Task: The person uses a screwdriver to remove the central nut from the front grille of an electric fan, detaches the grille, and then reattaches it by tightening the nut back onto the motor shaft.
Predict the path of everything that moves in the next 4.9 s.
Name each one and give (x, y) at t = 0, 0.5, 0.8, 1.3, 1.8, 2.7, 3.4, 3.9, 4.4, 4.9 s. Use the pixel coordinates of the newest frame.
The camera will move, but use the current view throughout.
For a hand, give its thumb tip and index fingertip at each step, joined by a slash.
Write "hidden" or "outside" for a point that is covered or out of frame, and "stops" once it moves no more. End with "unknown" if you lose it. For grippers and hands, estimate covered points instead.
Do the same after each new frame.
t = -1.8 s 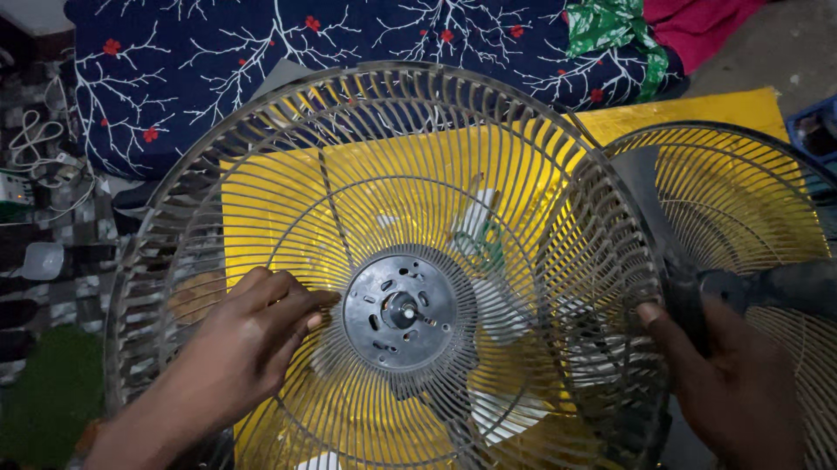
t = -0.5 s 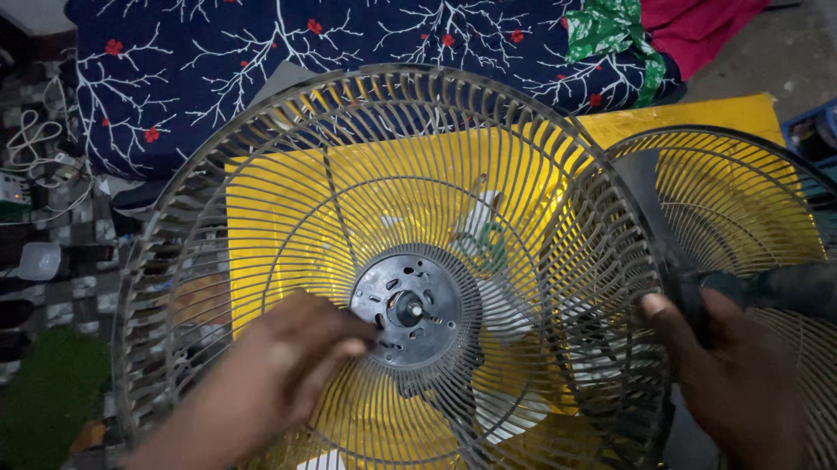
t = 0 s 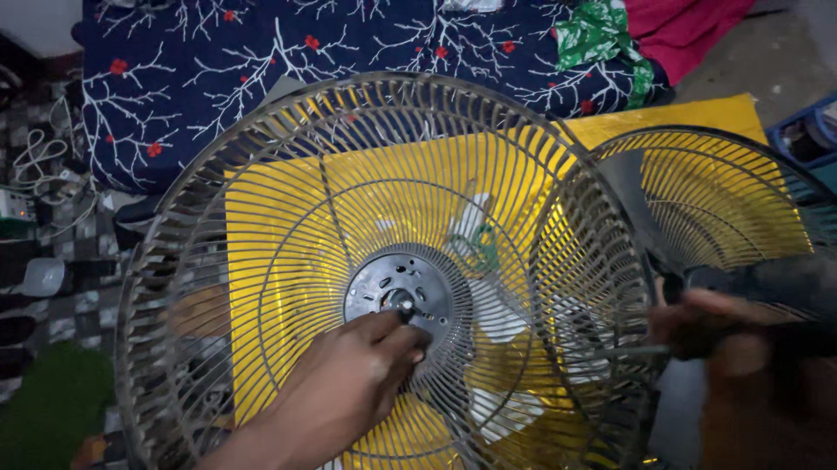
black-handled screwdriver: (693, 345) (619, 340) (619, 344) (626, 347) (619, 346) (597, 336) (544, 301) (514, 304) (503, 304) (480, 311)
left hand: (413, 366)/(421, 346) (424, 341)/(426, 325) (422, 345)/(432, 320) (425, 342)/(437, 320) (436, 332)/(433, 319) (440, 330)/(437, 322) (447, 326)/(450, 313) (448, 319)/(456, 307) (448, 319)/(455, 302) (305, 342)/(316, 294)
right hand: (739, 339)/(705, 313) (600, 344)/(590, 316) (599, 348)/(589, 320) (608, 353)/(595, 324) (598, 355)/(590, 324) (579, 341)/(570, 329) (523, 317)/(516, 289) (497, 319)/(495, 293) (482, 322)/(492, 290) (455, 325)/(495, 299)

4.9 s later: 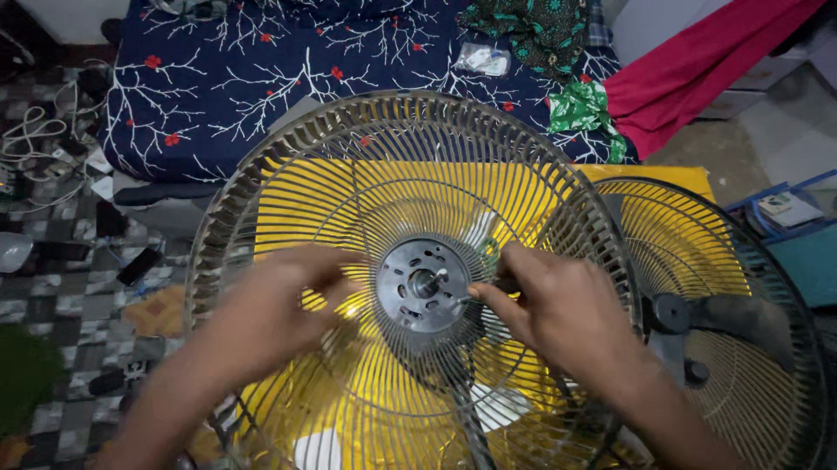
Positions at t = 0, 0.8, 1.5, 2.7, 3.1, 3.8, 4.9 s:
round grey fan grille with metal hub plate: (421, 283) (420, 287) (436, 293) (434, 299) (429, 294) (418, 277) (421, 283)
black-handled screwdriver: (497, 286) (667, 347) (690, 395) (679, 400) (665, 367) (511, 332) (517, 328)
left hand: (348, 296)/(359, 260) (244, 388)/(248, 320) (239, 361)/(243, 294) (238, 383)/(238, 311) (246, 386)/(235, 315) (252, 354)/(215, 299) (429, 288)/(448, 255)
right hand: (475, 295)/(509, 278) (661, 350)/(694, 342) (696, 430)/(710, 414) (686, 427)/(700, 415) (669, 391)/(683, 378) (497, 333)/(520, 322) (501, 323)/(521, 316)

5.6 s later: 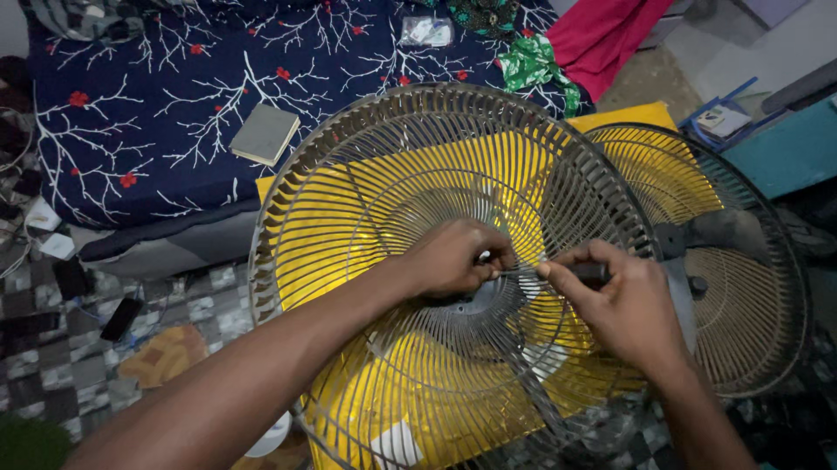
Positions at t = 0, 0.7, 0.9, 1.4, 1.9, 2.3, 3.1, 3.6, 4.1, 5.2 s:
black-handled screwdriver: (565, 270) (547, 256) (540, 262) (530, 260) (530, 258) (531, 262) (681, 310) (676, 339) stops
left hand: (487, 272)/(504, 263) (494, 272)/(503, 264) (488, 273)/(503, 264) (492, 271)/(501, 264) (494, 272)/(497, 263) (491, 276)/(501, 263) (496, 269)/(516, 243) (442, 257)/(454, 236) (432, 285)/(446, 259) (435, 282)/(446, 264)
right hand: (544, 271)/(564, 268) (545, 270)/(546, 244) (516, 280)/(549, 253) (529, 276)/(534, 247) (527, 275)/(531, 237) (527, 283)/(528, 251) (670, 325)/(685, 309) (638, 352)/(669, 313) (640, 364)/(671, 319) (639, 362)/(672, 320)

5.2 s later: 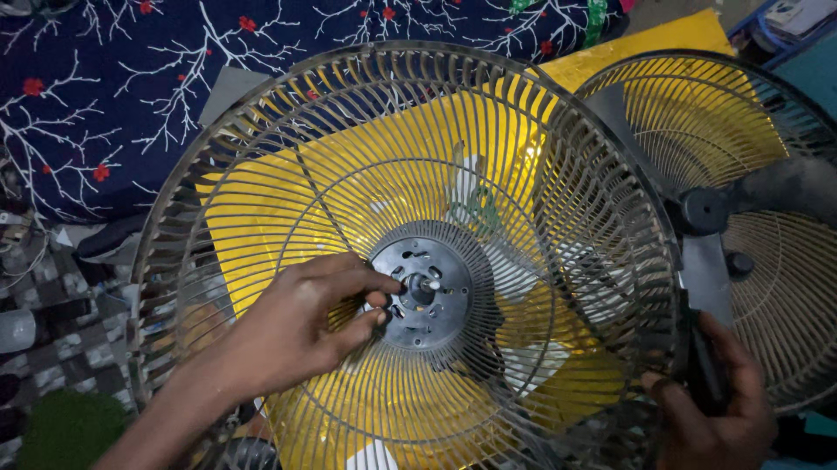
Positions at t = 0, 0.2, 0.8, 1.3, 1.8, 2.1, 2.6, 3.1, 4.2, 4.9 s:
black-handled screwdriver: (700, 352) (701, 354) (704, 322) (696, 289) (700, 277) (708, 290) (702, 311) (684, 366) (701, 335) (700, 296)
left hand: (372, 319)/(390, 290) (370, 325)/(390, 291) (373, 349)/(382, 320) (325, 361)/(337, 322) (69, 324)/(128, 323) (165, 344)/(179, 339) (160, 320)/(168, 331) (160, 269)/(171, 271) (169, 293)/(172, 302) (180, 332)/(185, 335)
right hand: (652, 378)/(701, 324) (651, 379)/(699, 327) (659, 354)/(704, 301) (661, 333)/(703, 288) (664, 326)/(704, 272) (667, 335)/(708, 292) (659, 351)/(707, 308) (630, 386)/(666, 350) (652, 363)/(701, 314) (658, 328)/(706, 287)

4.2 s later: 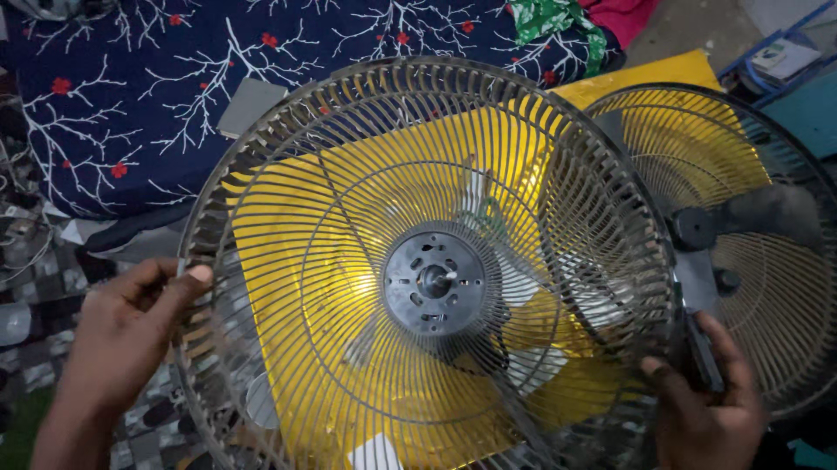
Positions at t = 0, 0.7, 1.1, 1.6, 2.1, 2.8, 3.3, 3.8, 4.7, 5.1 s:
round grey fan grille with metal hub plate: (433, 282) (437, 280) (430, 271) (431, 267) (429, 260) (439, 253) (442, 259) (433, 257) stops
black-handled screwdriver: (700, 342) (699, 306) (681, 274) (681, 241) (681, 274) (721, 313) (726, 298) (700, 241) (680, 199) (687, 208)
left hand: (200, 279)/(199, 289) (206, 317)/(209, 322) (200, 325)/(204, 329) (210, 366)/(210, 365) (200, 308)/(200, 311) (204, 322)/(204, 293) (208, 360)/(203, 331) (226, 402)/(215, 373) (266, 426)/(245, 404) (267, 402)/(251, 383)
right hand: (653, 368)/(700, 322) (659, 336)/(704, 298) (643, 302)/(682, 265) (649, 260)/(675, 234) (643, 286)/(675, 260) (672, 315)/(710, 288) (678, 306)/(714, 276) (659, 259)/(688, 228) (647, 224)/(671, 189) (653, 229)/(678, 194)

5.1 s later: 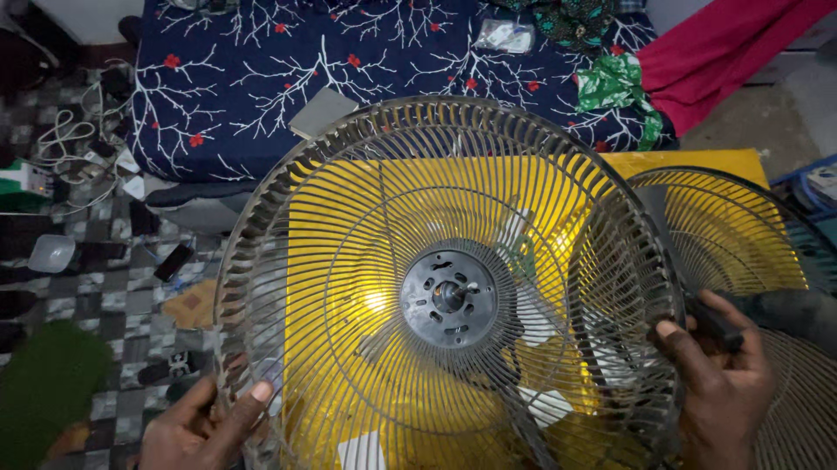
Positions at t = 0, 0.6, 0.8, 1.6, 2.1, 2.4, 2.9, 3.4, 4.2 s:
black-handled screwdriver: (708, 319) (751, 324) (785, 312) (572, 300) (530, 294) (536, 298) (545, 302) (541, 301) (486, 264)
left hand: (259, 389)/(250, 367) (145, 365)/(152, 332) (323, 300)/(331, 288) (443, 257)/(439, 246) (438, 269)/(453, 247) (434, 264)/(441, 241) (431, 256)/(451, 223) (433, 253)/(443, 239) (423, 263)/(436, 256)
right hand: (668, 331)/(700, 303) (726, 328)/(751, 318) (813, 334)/(795, 316) (560, 320)/(556, 289) (518, 309)/(516, 282) (523, 314)/(518, 288) (534, 316)/(528, 290) (530, 316)/(521, 291) (466, 275)/(473, 256)

